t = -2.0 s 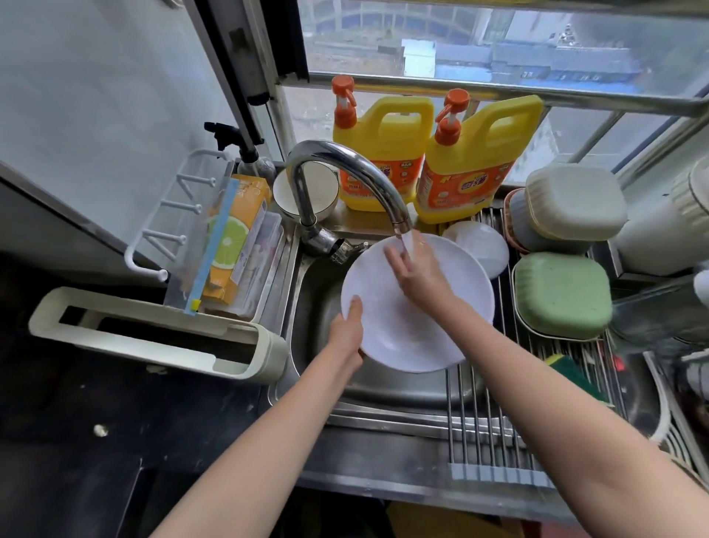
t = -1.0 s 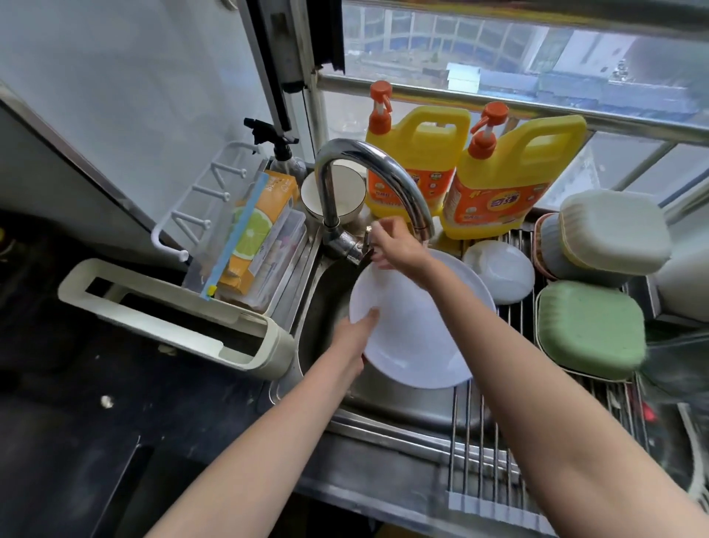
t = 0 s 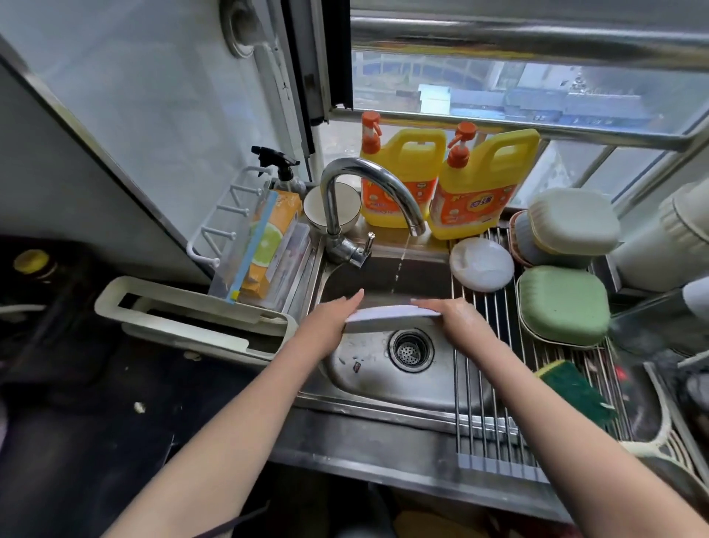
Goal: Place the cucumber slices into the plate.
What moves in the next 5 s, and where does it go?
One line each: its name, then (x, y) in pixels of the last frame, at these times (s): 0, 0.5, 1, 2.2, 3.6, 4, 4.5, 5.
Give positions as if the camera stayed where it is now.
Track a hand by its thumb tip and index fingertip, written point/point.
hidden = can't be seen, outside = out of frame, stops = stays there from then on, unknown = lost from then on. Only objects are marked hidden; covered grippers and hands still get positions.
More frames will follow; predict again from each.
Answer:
white round plate: (392, 316) (389, 313) (382, 299) outside outside stops
left hand: (333, 319)/(363, 286) (332, 322)/(355, 296) (334, 254)/(329, 282) outside outside outside outside outside
right hand: (444, 318)/(413, 298) (438, 319)/(417, 299) (436, 281)/(438, 290) outside outside outside outside outside

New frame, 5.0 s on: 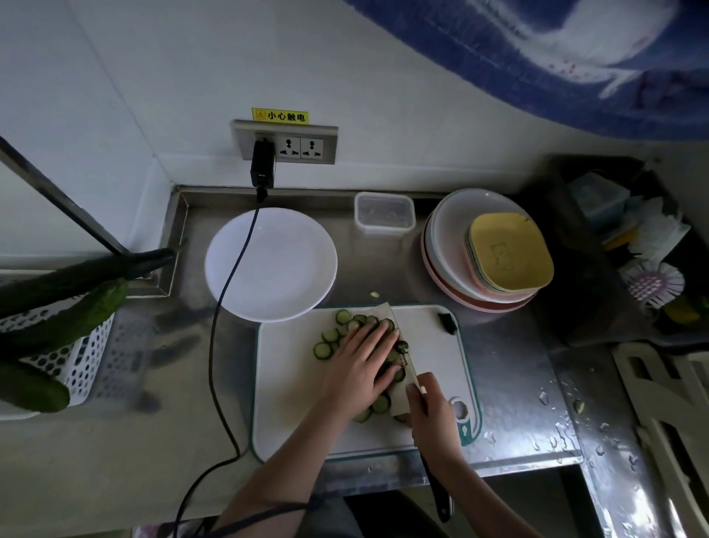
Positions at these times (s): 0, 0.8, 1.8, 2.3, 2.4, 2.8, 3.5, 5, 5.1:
black-handled cleaver: (405, 383) (413, 397) (410, 387) (401, 378) (398, 374) (329, 302) (312, 272) (391, 371) (392, 368)
bunch of cucumber slices: (370, 357) (356, 352) (381, 361) (378, 340) (374, 335) (302, 262) (262, 262) (269, 274) (269, 274)
left hand: (397, 361)/(394, 331) (428, 341)/(424, 329) (388, 340)/(385, 315) (392, 334)/(387, 313) (386, 328)/(384, 309) (315, 263)/(310, 249) (303, 277)/(294, 255) (374, 337)/(368, 319) (375, 332)/(370, 313)
right hand: (409, 387)/(410, 393) (418, 388)/(419, 396) (413, 390)/(413, 401) (406, 383)/(407, 395) (402, 377)/(402, 390) (335, 303)/(335, 313) (326, 282)/(328, 290) (401, 377)/(400, 385) (401, 374)/(401, 382)

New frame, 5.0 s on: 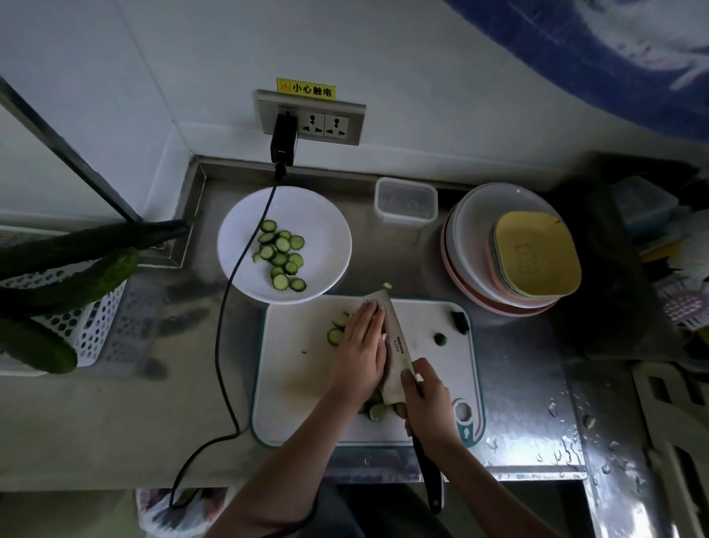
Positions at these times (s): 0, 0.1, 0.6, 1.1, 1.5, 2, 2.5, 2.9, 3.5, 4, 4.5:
black-handled cleaver: (398, 366) (399, 363) (336, 257) (378, 270) (409, 327) (392, 366) (414, 376) (435, 419) (365, 372) (372, 317) (316, 244)
bunch of cucumber slices: (281, 255) (281, 255) (304, 242) (278, 246) (278, 246) (278, 246) (278, 246) (278, 246) (278, 246) (278, 246) (289, 222)
left hand: (384, 330)/(379, 311) (385, 325)/(381, 305) (320, 227)/(317, 216) (316, 281)/(293, 249) (328, 304)/(313, 274) (379, 355)/(353, 330) (350, 344)/(328, 323) (356, 334)/(342, 311) (368, 362)/(356, 324) (367, 303)/(360, 269) (313, 226)/(318, 210)
right hand: (407, 373)/(406, 382) (408, 370)/(407, 379) (346, 265)/(342, 274) (393, 276)/(391, 289) (421, 327)/(425, 342) (402, 367)/(405, 389) (427, 382)/(425, 404) (442, 429)/(434, 449) (368, 394)/(351, 407) (375, 334)/(360, 354) (324, 249)/(312, 266)

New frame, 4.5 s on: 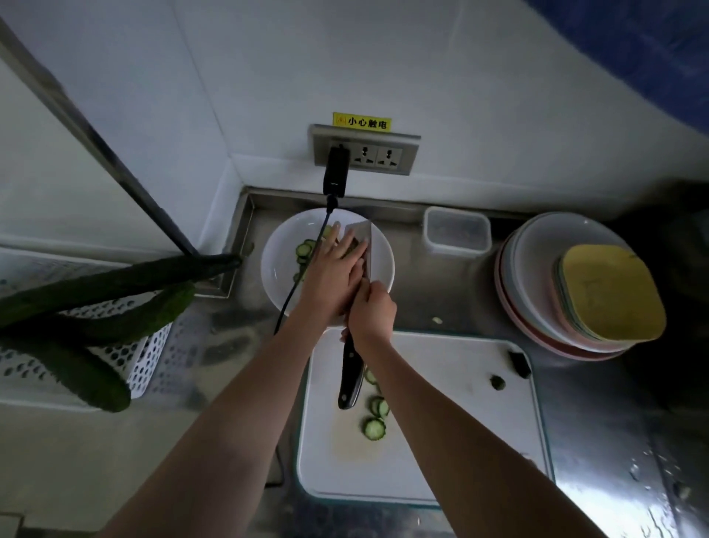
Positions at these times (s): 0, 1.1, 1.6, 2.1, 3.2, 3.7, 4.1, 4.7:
black-handled cleaver: (363, 277) (405, 293) (438, 370) (412, 414) (377, 291) (415, 369) (394, 405) (390, 416)
bunch of cucumber slices: (338, 255) (325, 276) stops
left hand: (360, 258)/(363, 240) (350, 301)/(350, 270) (412, 428)/(376, 371) (385, 397)/(358, 363) (357, 249)/(336, 220) (354, 381)/(329, 337) (370, 462)/(348, 419) (354, 436)/(336, 388)
right hand: (372, 282)/(359, 300) (417, 294)/(405, 316) (455, 368)/(452, 387) (420, 398)/(421, 407) (392, 282)/(384, 308) (432, 370)/(431, 393) (410, 398)/(415, 420) (405, 412)/(407, 428)

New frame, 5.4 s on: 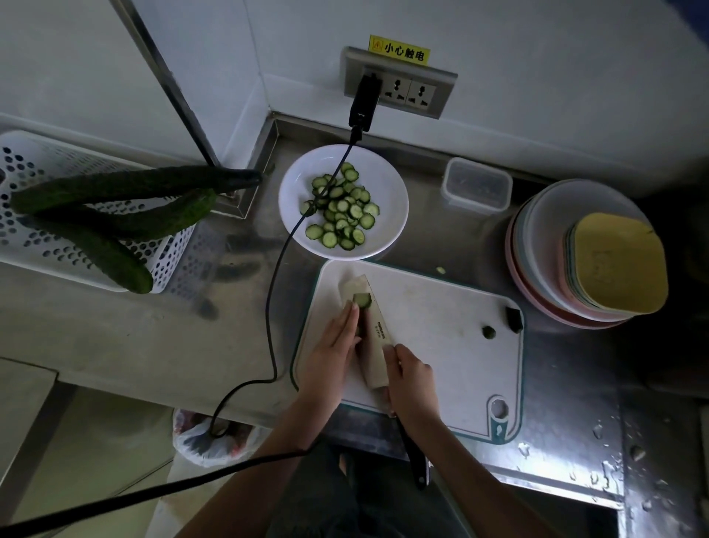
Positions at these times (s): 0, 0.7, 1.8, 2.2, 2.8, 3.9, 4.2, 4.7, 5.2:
black-handled cleaver: (377, 348) (387, 314) (431, 295) (419, 315) (420, 328) (425, 360) (418, 354) stops
dark cucumber stem end: (514, 319) (514, 319) (514, 319) (514, 319) (514, 319) (514, 319) (514, 319) (513, 317) (499, 326)
left hand: (361, 335)/(354, 306) (390, 302)/(369, 265) (357, 364)/(367, 327) (341, 339)/(355, 330) (316, 233)/(311, 217) (405, 271)/(411, 267) (382, 251)/(399, 255) (387, 249)/(408, 257) (390, 247)/(436, 248)
right hand: (385, 346)/(384, 368) (395, 321)/(381, 341) (448, 289)/(434, 308) (434, 315)/(426, 333) (434, 326)/(425, 343) (446, 358)/(447, 381) (438, 344)/(444, 346) (510, 320)/(504, 305) (430, 313)/(430, 304)

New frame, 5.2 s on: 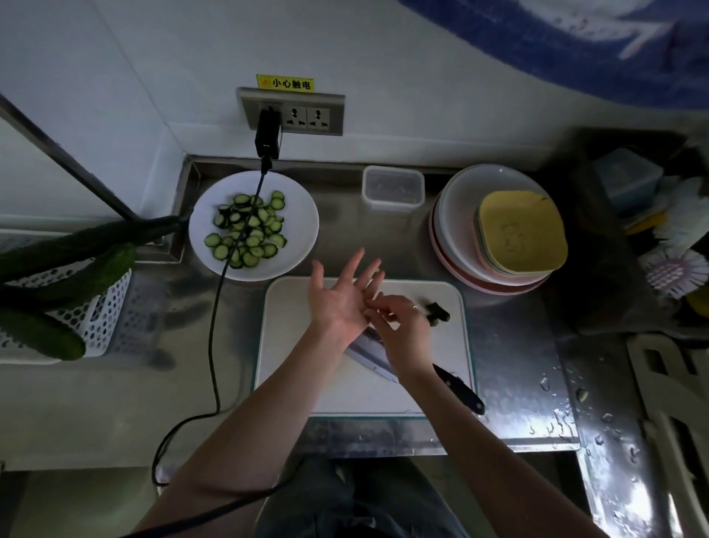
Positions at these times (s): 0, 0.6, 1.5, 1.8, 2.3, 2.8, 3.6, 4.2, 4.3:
dark cucumber stem end: (439, 312) (439, 312) (439, 312) (439, 312) (439, 312) (439, 312) (398, 318) (387, 321) (383, 322)
tiny pale cucumber scrap: (378, 270) (378, 268) (269, 243) hidden hidden hidden hidden hidden hidden
left hand: (320, 261)/(364, 253) (295, 269)/(314, 266) (245, 272)/(250, 272) (251, 272)/(255, 266) (263, 294)/(266, 271) (271, 356)/(285, 331) (253, 386)/(284, 346) stops
right hand: (369, 313)/(367, 305) (383, 267)/(375, 260) (291, 251)/(270, 243) (299, 257)/(274, 243) (316, 296)/(284, 277) (344, 329)/(331, 301) (408, 340)/(404, 307) (389, 354)/(391, 319) (387, 357)/(386, 322)

